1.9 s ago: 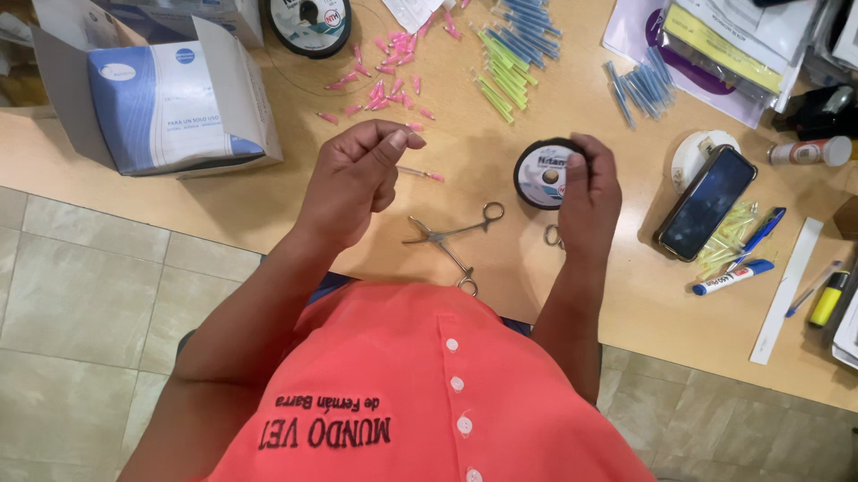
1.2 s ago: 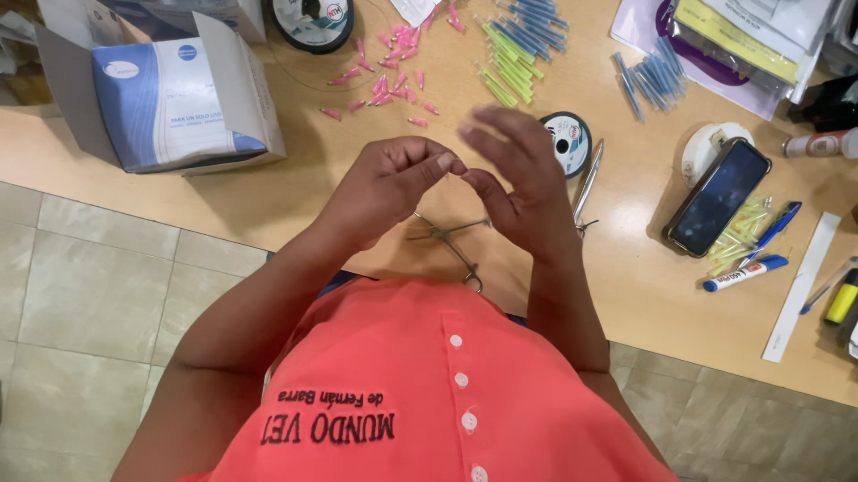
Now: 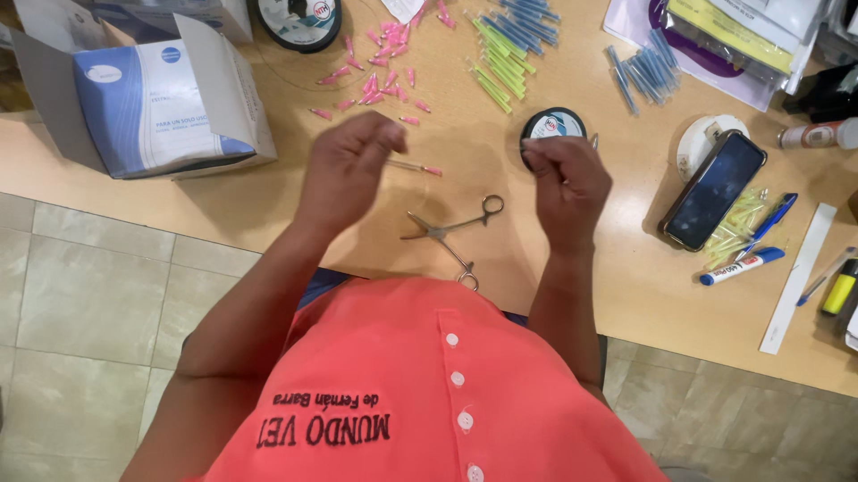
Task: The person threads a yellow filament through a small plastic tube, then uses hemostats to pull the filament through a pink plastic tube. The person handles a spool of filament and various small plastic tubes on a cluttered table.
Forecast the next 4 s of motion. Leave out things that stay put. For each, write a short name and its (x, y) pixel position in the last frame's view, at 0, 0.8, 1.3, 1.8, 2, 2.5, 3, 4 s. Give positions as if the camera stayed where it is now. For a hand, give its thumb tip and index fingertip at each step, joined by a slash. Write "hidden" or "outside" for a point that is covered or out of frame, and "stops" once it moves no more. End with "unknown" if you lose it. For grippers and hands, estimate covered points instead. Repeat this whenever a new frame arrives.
steel scissors: (594, 142) (594, 142) (594, 142) (594, 142) (594, 142) (594, 142) (622, 201) (482, 216)
thin yellow filament: (464, 142) (458, 166) (459, 138) (463, 174) (468, 176) (479, 184) (517, 188) (465, 153)
left hand: (396, 124)/(404, 141) (438, 168)/(436, 184) (389, 131)/(390, 150) (463, 173)/(436, 194) (448, 200)/(431, 206) (483, 197)/(489, 179) (493, 188)/(493, 190) (457, 149)/(457, 156)
right hand: (528, 146)/(527, 147) (472, 165)/(471, 163) (529, 135)/(527, 141) (471, 170)/(470, 173) (475, 170)/(474, 173) (472, 184)/(469, 184) (590, 233)/(603, 227) (475, 265)/(465, 256)

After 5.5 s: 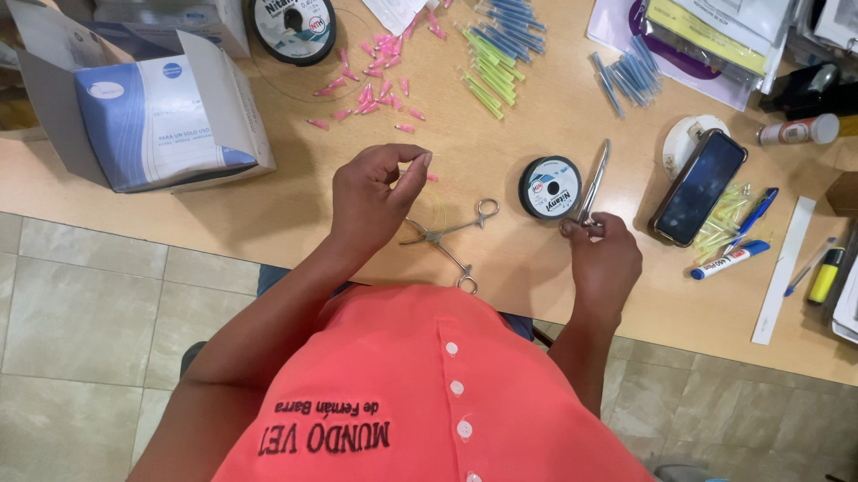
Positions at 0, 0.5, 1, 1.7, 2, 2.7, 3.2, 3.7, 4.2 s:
steel scissors: (593, 191) (570, 143) stops
needle with pink hub: (430, 178) (430, 178) (430, 178) (420, 171) (467, 163) (441, 160) (423, 153) (426, 158) (434, 164)
thin yellow filament: (436, 208) (429, 199) (457, 198) (437, 192) (430, 190) (471, 177) (448, 195) (447, 192) (454, 194)
left hand: (422, 160)/(424, 159) (423, 164)/(429, 170) (453, 195)/(454, 204) (413, 171)/(412, 170) (399, 158)/(397, 157) (439, 172)/(443, 162) (427, 149)/(429, 142) (429, 148)/(429, 143) (435, 152)/(436, 146)
right hand: (570, 226)/(593, 219) (571, 180)/(572, 161) (468, 194)/(467, 194) (427, 172)/(424, 165) (489, 162)/(489, 161) (478, 171)/(477, 169) (455, 188)/(457, 192) (454, 187)/(453, 191) (444, 194)/(480, 180)

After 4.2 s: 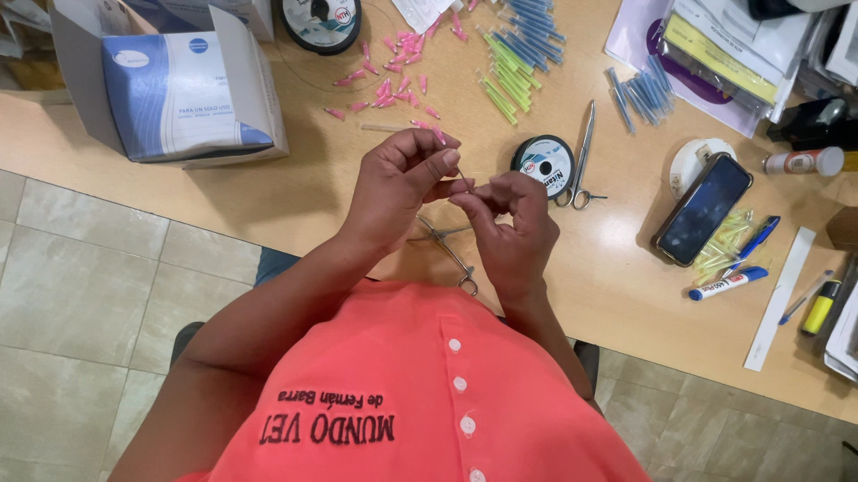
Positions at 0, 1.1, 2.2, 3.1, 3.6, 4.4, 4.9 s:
needle with pink hub: (453, 161) (438, 146) (448, 163) (454, 187) (448, 190) (454, 187) (456, 183)
thin yellow filament: (469, 193) (465, 198) (468, 196) (495, 208) (475, 214) (532, 191) (516, 191)
left hand: (455, 149)/(456, 144) (443, 140)/(444, 137) (454, 172)/(451, 139) (458, 198)/(460, 169) (449, 201)/(454, 172) (457, 194)/(463, 165) (459, 189)/(463, 162)
right hand: (459, 192)/(496, 181) (474, 201)/(488, 196) (471, 189)/(492, 172) (464, 173)/(480, 135) (675, 142)/(667, 138) (467, 162)/(482, 139) (464, 166)/(485, 130)

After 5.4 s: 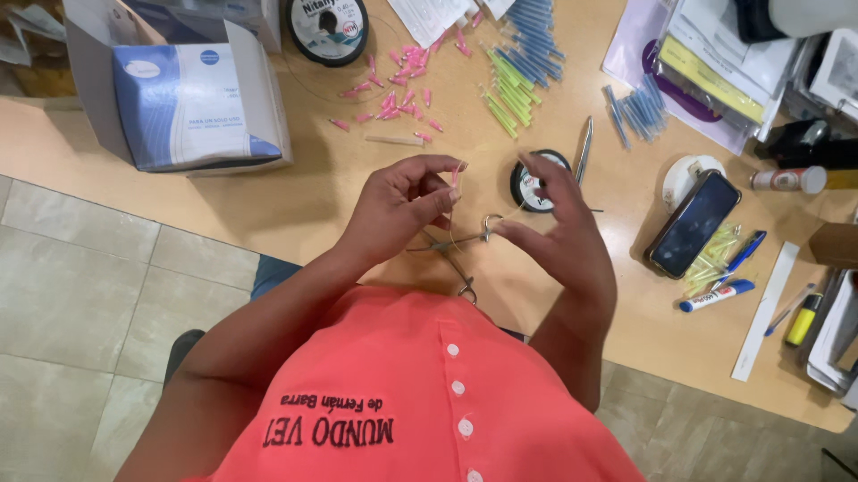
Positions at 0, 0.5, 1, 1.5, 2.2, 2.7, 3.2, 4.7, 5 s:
black smartphone: (693, 224) (699, 210) (701, 208) (716, 199) (697, 195) (693, 203) stops
needle with pink hub: (453, 190) (437, 169) (446, 172) (454, 172) (455, 175) (460, 194) (468, 190) (461, 204) (460, 204)
thin yellow filament: (493, 226) (470, 198) (479, 197) (488, 199) (488, 201) (482, 199) (476, 192) (489, 165) (472, 176)
left hand: (456, 194)/(459, 165) (439, 178)/(446, 150) (449, 179)/(455, 153) (458, 181)/(464, 157) (459, 184)/(459, 155) (462, 202)/(468, 187) (462, 200)/(471, 180) (464, 201)/(475, 187) (464, 200)/(477, 185)
right hand: (492, 229)/(525, 156) (655, 223)/(722, 236) (672, 208)/(713, 230) (678, 211)/(734, 219) (670, 209)/(734, 211) (462, 198)/(467, 176) (484, 185)/(476, 172) (530, 120)/(534, 111) (477, 167)/(463, 156)

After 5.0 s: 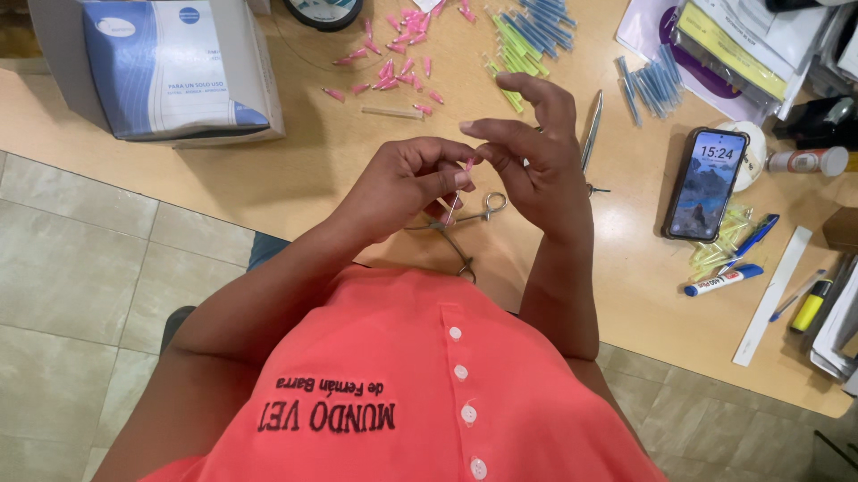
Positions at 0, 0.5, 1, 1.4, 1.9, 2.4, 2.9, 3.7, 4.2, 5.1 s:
curved steel hemostats: (441, 226) (441, 226) (441, 226) (442, 224) (457, 246) (507, 217) (461, 157) (461, 161) (462, 161) (466, 166)
needle with pink hub: (463, 179) (465, 167) (464, 168) (438, 115) (465, 111) (464, 105) (480, 131) (480, 142) (480, 142) (483, 149)
thin yellow filament: (476, 150) (475, 149) (476, 149) (396, 81) (405, 84) (401, 93) (393, 113) (405, 108) stops
left hand: (467, 175)/(481, 160) (463, 173)/(475, 163) (465, 175)/(475, 162) (423, 87)/(422, 70) (439, 101)/(433, 92) (435, 108)/(430, 98) (455, 136)/(447, 127) (452, 139)/(456, 138) (451, 140)/(455, 141) (454, 145)/(458, 149)
right hand: (481, 139)/(466, 127) (482, 137)/(473, 140) (484, 142)/(477, 141) (467, 261)/(477, 214) (490, 281)/(492, 241) (474, 261)/(502, 245) (433, 228)/(436, 207) (432, 228)/(442, 224) (434, 231)/(445, 223) (439, 233)/(448, 229)

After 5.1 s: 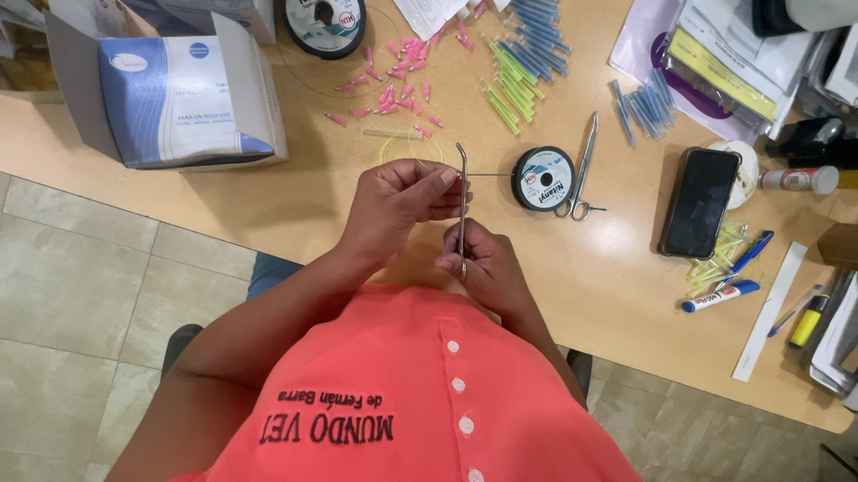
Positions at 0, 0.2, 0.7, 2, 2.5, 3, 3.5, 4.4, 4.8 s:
curved steel hemostats: (464, 191) (460, 194) (457, 192) (442, 233) (429, 235) stops
needle with pink hub: (480, 174) (475, 173) (473, 173) (466, 148) (492, 200) (503, 200) (473, 184) (444, 192) (446, 191)
left hand: (451, 173)/(455, 176) (445, 172)/(454, 177) (450, 173)/(451, 179) (438, 156)/(448, 157) (462, 199)/(466, 199) (442, 185)/(445, 187) (431, 180)/(433, 174) (426, 187)/(430, 201) (400, 155)/(408, 168)
right hand: (438, 255)/(447, 251) (439, 259)/(447, 257) (435, 257)/(438, 251) (475, 265)/(475, 227) (466, 204)/(472, 194) (510, 198)/(512, 204) (475, 197)/(480, 203) (516, 182)/(515, 187) (476, 164)/(486, 158)

